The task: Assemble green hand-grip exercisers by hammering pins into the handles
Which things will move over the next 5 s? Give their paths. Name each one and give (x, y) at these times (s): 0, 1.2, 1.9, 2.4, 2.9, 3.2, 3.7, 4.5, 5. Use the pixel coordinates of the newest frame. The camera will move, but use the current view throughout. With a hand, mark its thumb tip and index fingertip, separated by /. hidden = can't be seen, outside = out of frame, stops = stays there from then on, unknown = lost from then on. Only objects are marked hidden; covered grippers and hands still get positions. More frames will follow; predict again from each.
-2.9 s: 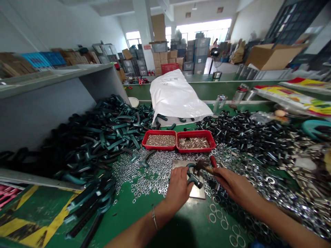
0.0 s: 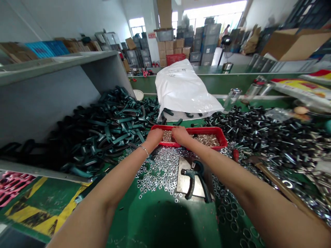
wooden-handled hammer: (282, 187) (282, 187) (282, 187) (283, 187) (255, 192) (225, 188) (238, 196) (229, 196) (239, 185)
left hand: (160, 135)/(160, 135) (195, 175)/(197, 172) (195, 172)/(194, 173) (195, 167)/(197, 166) (167, 137)/(167, 137) (168, 135)/(169, 135) (203, 175)/(202, 175) (205, 175)/(206, 177) (198, 159)/(198, 162)
right hand: (173, 134)/(173, 134) (208, 171)/(208, 175) (199, 175)/(196, 175) (271, 184)/(271, 181) (257, 201)/(256, 200) (219, 190)/(223, 194) (222, 188)/(224, 197) (220, 182)/(219, 191) (229, 179)/(228, 183)

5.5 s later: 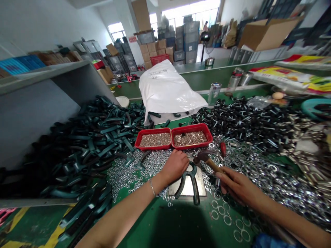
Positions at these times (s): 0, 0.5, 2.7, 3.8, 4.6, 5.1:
green two-handled grip assembly: (189, 178) (188, 179) outside hidden hidden hidden
wooden-handled hammer: (228, 179) (231, 180) hidden (272, 188) stops
green T-shaped handle body: (143, 158) (143, 158) (143, 158) (142, 158) (118, 151) (161, 178)
left hand: (190, 162)/(187, 164) (190, 162)/(187, 164) (61, 212)/(60, 213) (131, 180)/(140, 173) (116, 156)/(128, 144) (152, 180)/(160, 176)
right hand: (216, 174)/(216, 177) (219, 174)/(219, 177) (103, 225)/(108, 219) (199, 245)/(187, 241) (244, 147)/(239, 146) (238, 142)/(237, 142)

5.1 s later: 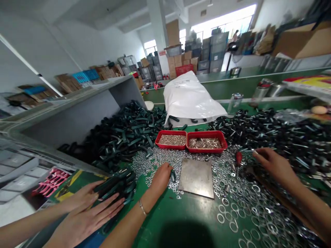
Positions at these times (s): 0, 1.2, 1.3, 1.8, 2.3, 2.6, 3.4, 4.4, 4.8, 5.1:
green T-shaped handle body: (172, 176) (197, 176) (198, 174) (204, 173) (196, 178) (194, 175) (201, 172) (190, 166) (195, 174) (197, 171)
small silver metal sleeve: hidden hidden hidden hidden hidden hidden hidden (185, 157) (189, 162) (188, 161)
left hand: (165, 172)/(172, 171) (209, 171)/(207, 169) (211, 170)/(208, 168) (212, 167)/(208, 164) (206, 174)/(204, 172) (202, 174)/(198, 169) (210, 181)/(207, 165) (191, 156)/(194, 160) (196, 162)/(196, 163) (197, 163)/(198, 162)
right hand: (253, 153)/(252, 154) (213, 162)/(212, 165) (214, 161)/(213, 163) (226, 156)/(226, 163) (209, 166)/(210, 172) (208, 167)/(206, 168) (203, 158)/(202, 159) (212, 161)/(211, 159) (200, 171)/(201, 173) (199, 175)/(195, 167)

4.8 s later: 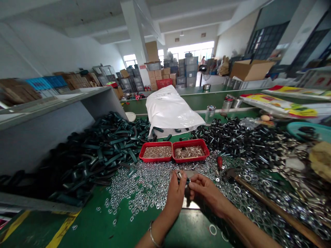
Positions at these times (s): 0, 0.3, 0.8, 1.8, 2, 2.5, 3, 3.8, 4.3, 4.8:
wooden-handled hammer: (264, 200) (264, 200) (264, 200) (264, 200) (264, 200) (264, 200) (264, 200) (264, 200) (264, 200) (260, 193)
green T-shaped handle body: (187, 187) (186, 184) (181, 187) (185, 192) (184, 190) (182, 186) (185, 191) (183, 191) (185, 191) (180, 190)
small silver metal sleeve: (179, 175) (178, 174) (172, 171) (178, 175) (178, 177) (175, 174) (180, 179) (175, 181) (191, 183) (191, 182)
left hand: (186, 174)/(186, 175) (187, 175)/(188, 174) (183, 171)/(182, 174) (182, 177)/(184, 180) (182, 178)/(182, 181) (179, 176)/(178, 181) (183, 179)/(185, 178) (178, 180)/(180, 180) (193, 172)/(193, 170) (185, 151)/(186, 152)
right hand: (191, 184)/(192, 185) (190, 187)/(185, 180) (261, 164)/(258, 162) (193, 191)/(192, 190) (191, 183)/(191, 190) (184, 189)/(189, 190) (188, 183)/(188, 203) (183, 191)/(186, 197) (227, 194)/(222, 192) (255, 193)/(255, 189)

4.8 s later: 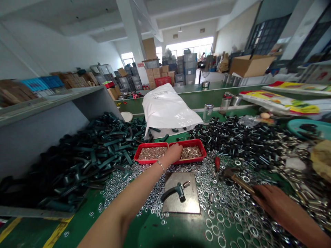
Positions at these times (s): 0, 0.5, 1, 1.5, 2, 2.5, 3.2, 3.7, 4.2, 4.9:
wooden-handled hammer: (256, 194) (242, 193) (217, 199) (212, 191) (220, 190) stops
green T-shaped handle body: (175, 192) (177, 189) (179, 191) (178, 189) (181, 188) (192, 196) (208, 189) (193, 208) (190, 208) (188, 212)
green curved lever handle: (164, 138) (164, 138) (164, 138) (164, 138) (164, 138) (167, 136) (171, 190) (174, 201) (177, 192) (180, 194)
small silver metal sleeve: (187, 185) (187, 185) (187, 185) (187, 185) (189, 183) (191, 181) (207, 165) (197, 174) (188, 183) (185, 182)
left hand: (180, 151)/(181, 152) (178, 182)/(176, 183) (186, 197)/(181, 175) (184, 200)/(173, 172) (171, 165)/(170, 155) (171, 131)/(170, 128) (177, 189)/(178, 179) (177, 182)/(185, 189) (178, 190)/(181, 188) (189, 209)/(187, 185)
right hand: (251, 195)/(251, 190) (233, 189)/(235, 196) (213, 201)/(204, 185) (207, 192)/(199, 177) (184, 179)/(181, 185) (190, 178)/(187, 186) (205, 167)/(201, 173) (185, 184)/(188, 190) (184, 187)/(186, 195) (182, 189)/(180, 190)

